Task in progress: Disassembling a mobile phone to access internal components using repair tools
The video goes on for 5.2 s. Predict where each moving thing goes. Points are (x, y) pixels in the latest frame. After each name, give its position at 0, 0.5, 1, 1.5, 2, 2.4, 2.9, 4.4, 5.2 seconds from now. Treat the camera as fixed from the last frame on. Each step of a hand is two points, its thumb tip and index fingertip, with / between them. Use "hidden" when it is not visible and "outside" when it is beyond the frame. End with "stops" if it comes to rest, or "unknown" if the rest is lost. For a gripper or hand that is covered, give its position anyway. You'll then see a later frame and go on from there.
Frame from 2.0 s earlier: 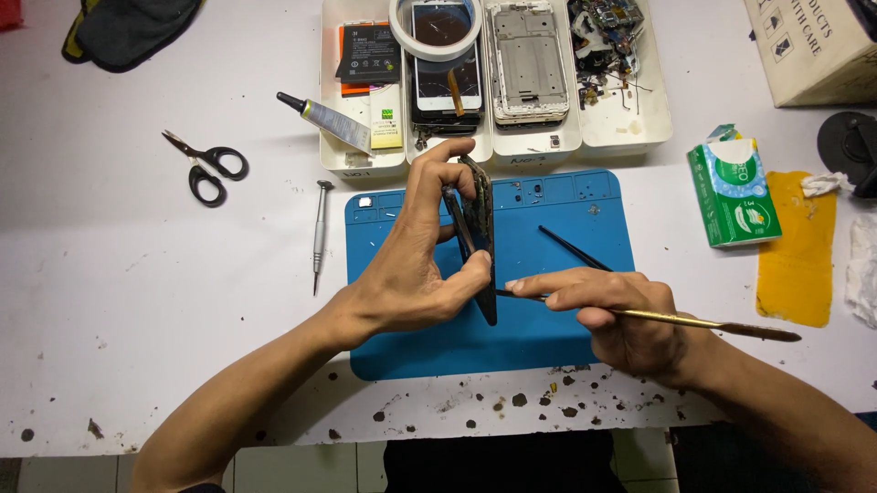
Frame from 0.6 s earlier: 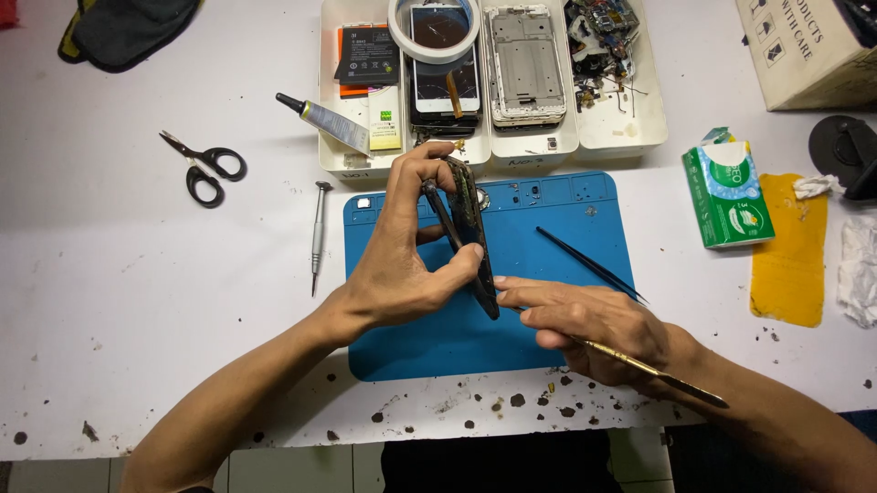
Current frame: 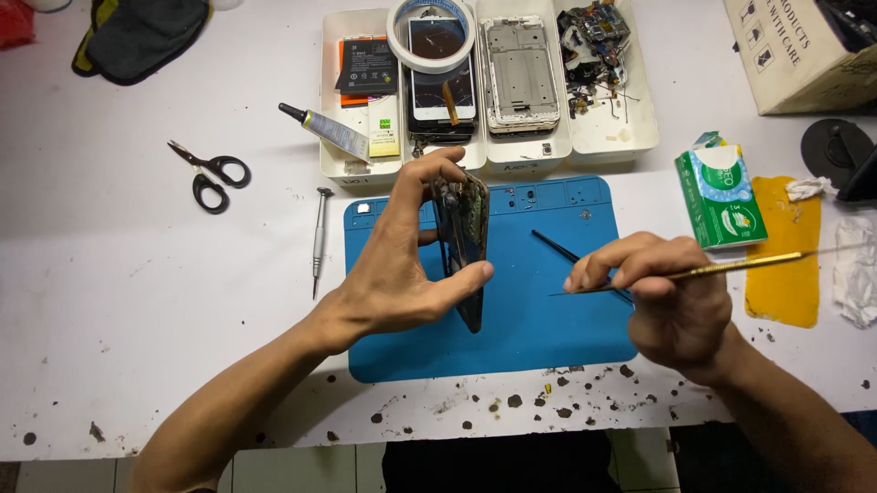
phone body with green circuit board: (473, 246) (463, 244) (466, 269) (438, 265) (436, 266) (435, 273) (447, 298) (551, 254) (535, 256)
black phone midframe: (462, 251) (446, 254) (456, 271) (430, 266) (427, 268) (428, 274) (441, 298) (555, 254) (539, 256)
gold metal pry tool: (706, 270) (575, 249) (559, 265) (550, 279) (553, 278) (550, 282) (545, 291) (545, 310) (545, 310)
small black screwdriver: (444, 240) hidden hidden hidden hidden hidden (459, 233) hidden (426, 247)
left hand: (486, 268)/(464, 183) (460, 292)/(461, 188) (452, 311)/(465, 209) (421, 308)/(440, 199) (417, 307)/(437, 199) (418, 314)/(444, 208) (440, 337)/(475, 240) (419, 250)/(455, 240) (419, 271)/(425, 283)
right hand: (651, 286)/(622, 280) (558, 285)/(542, 232) (555, 272)/(561, 267) (541, 287)/(539, 271) (544, 280)/(544, 267) (540, 282)/(541, 260) (526, 306)/(525, 251) (616, 293)/(633, 148) (596, 294)/(613, 148)

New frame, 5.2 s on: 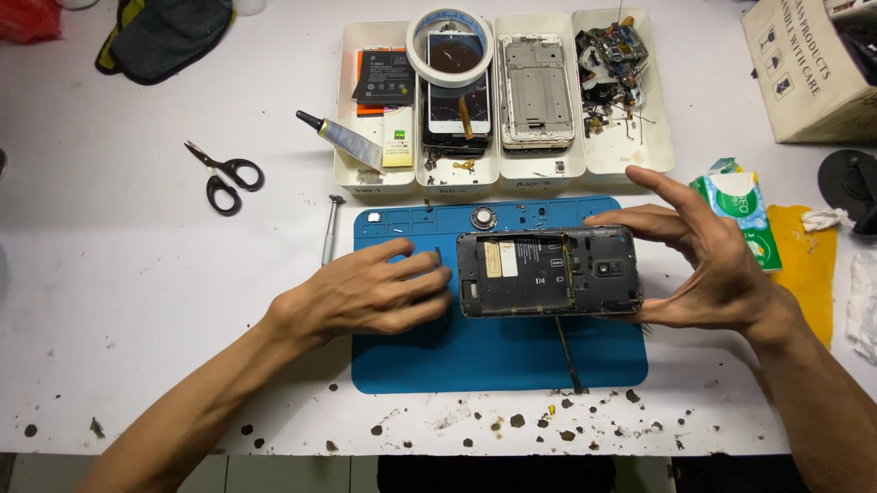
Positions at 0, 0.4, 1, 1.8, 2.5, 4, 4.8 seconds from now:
phone body with green circuit board: (548, 274) (514, 292) (491, 326) (483, 314) (480, 297) stops
black phone midframe: (552, 274) (517, 292) (491, 325) (481, 311) (479, 294) (471, 306) (505, 302)
gold metal pry tool: (562, 333) (562, 333) (562, 333) (562, 333) (562, 333) (566, 304) (563, 305)
small black screwdriver: (438, 259) (407, 265) (403, 286) stops
left hand: (430, 283)/(435, 295) (393, 285)/(398, 296) (451, 406)/(432, 308) (501, 389)/(438, 330) (504, 368)/(472, 336) (471, 392)/(467, 369) (503, 395)/(456, 286)
right hand: (609, 316)/(634, 170) (573, 329)/(573, 195) (548, 323)/(494, 225) (523, 280)/(451, 252) (520, 268)/(497, 210) (566, 322)/(564, 301) (538, 318)/(525, 322)

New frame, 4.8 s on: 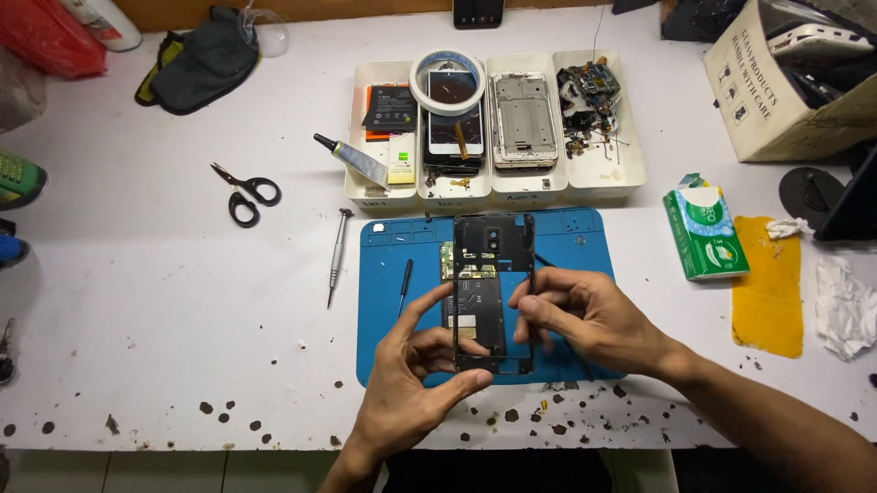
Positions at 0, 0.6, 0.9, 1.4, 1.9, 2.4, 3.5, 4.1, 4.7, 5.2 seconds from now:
black phone midframe: (493, 293) (492, 307) (485, 309) (488, 328) (494, 332) (501, 323) (499, 326) stops
left hand: (492, 374)/(450, 280) (461, 276)/(451, 212) (465, 272)/(473, 232) (468, 271)/(483, 248) (458, 263)/(480, 249) (411, 212)/(430, 246) (466, 281)/(472, 247) (468, 288)/(478, 257) (464, 281)/(470, 249) (461, 271)/(473, 253)
right hand: (522, 306)/(511, 313) (525, 308)/(513, 325) (532, 310)/(519, 271) (528, 283)/(520, 250) (532, 282)/(519, 257) (544, 275)/(533, 249) (541, 286)/(535, 256) (539, 268)/(526, 273) (543, 270)/(528, 252) (523, 316)/(519, 252)

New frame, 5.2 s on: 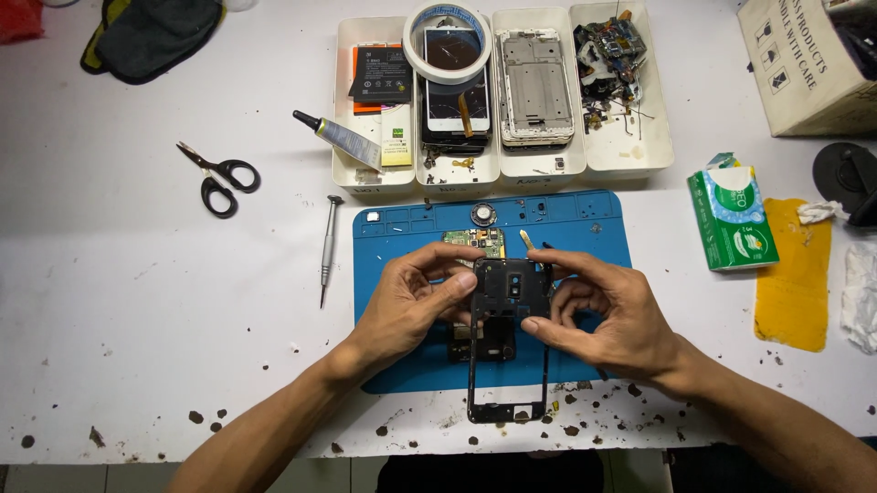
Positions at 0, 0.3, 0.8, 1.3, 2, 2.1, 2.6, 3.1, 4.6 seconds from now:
black phone midframe: (510, 338) (508, 344) (524, 345) (545, 374) (539, 347) (537, 345) (527, 342) (527, 343) (511, 345)
left hand: (472, 277)/(484, 253) (476, 283)/(488, 256) (474, 278)/(479, 269) (511, 326)/(514, 313) (498, 318)/(496, 320) (498, 317)/(494, 319) (498, 309)/(497, 324) (496, 309)/(495, 326) (484, 289)/(480, 327)
right hand: (538, 322)/(535, 252) (525, 323)/(527, 257) (541, 321)/(542, 252) (530, 344)/(537, 275) (584, 312)/(547, 259) (579, 303)/(549, 275) (552, 296)/(538, 287) stops

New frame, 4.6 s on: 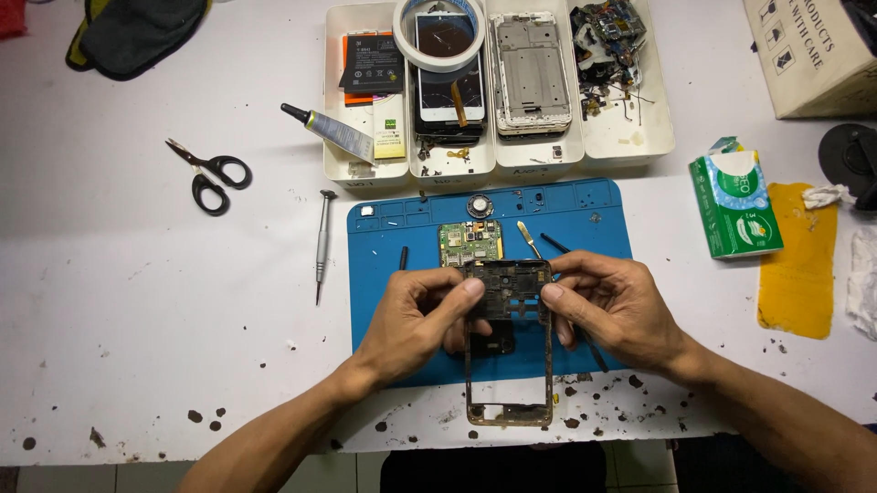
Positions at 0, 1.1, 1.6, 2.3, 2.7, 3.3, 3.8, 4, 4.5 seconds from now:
black phone midframe: (508, 340) (486, 303) (323, 332) (255, 338) (294, 319) (310, 313) (315, 312) (317, 312) (314, 294)
silver precision screwdriver: (322, 245) (322, 245) (322, 245) (313, 271) (458, 200) (613, 245) (600, 248) stops
left hand: (480, 284)/(476, 323) (283, 247)/(281, 227) (289, 291)/(282, 270) (213, 299)/(211, 290) (260, 271)/(264, 271) (283, 269)/(282, 266) (292, 267)/(287, 263) (294, 268)/(288, 263) (335, 256)/(326, 228)
right hand: (549, 292)/(534, 277) (529, 254)/(512, 221) (345, 276)/(329, 252) (317, 245)/(304, 245) (486, 211)/(455, 186) (624, 264)/(602, 233) (616, 267)/(601, 237) (611, 265)/(597, 235) (614, 267)/(601, 219)

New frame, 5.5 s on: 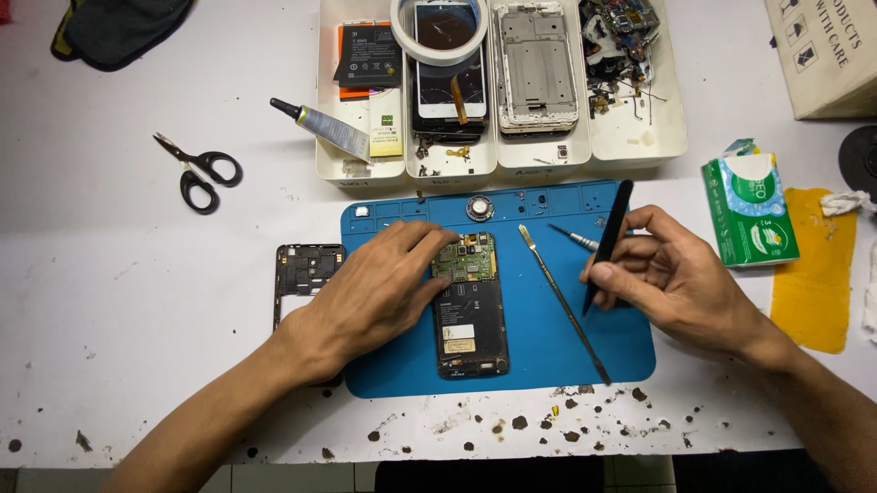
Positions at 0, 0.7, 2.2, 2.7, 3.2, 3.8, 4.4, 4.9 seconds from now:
black tweezers: (607, 246) (556, 208) (536, 323) (536, 316) (540, 313) stops
left hand: (446, 284)/(453, 241) (448, 286)/(458, 231) (437, 284)/(442, 241) (437, 282)/(440, 232) (424, 268)/(436, 228) (431, 279)/(439, 234) (431, 263)/(437, 233) (432, 260)/(438, 234)
right hand: (600, 277)/(599, 247) (535, 236)/(544, 211) (534, 326)/(508, 318) (532, 322)/(509, 309) (532, 323)/(511, 308) (540, 322)/(517, 309) stops

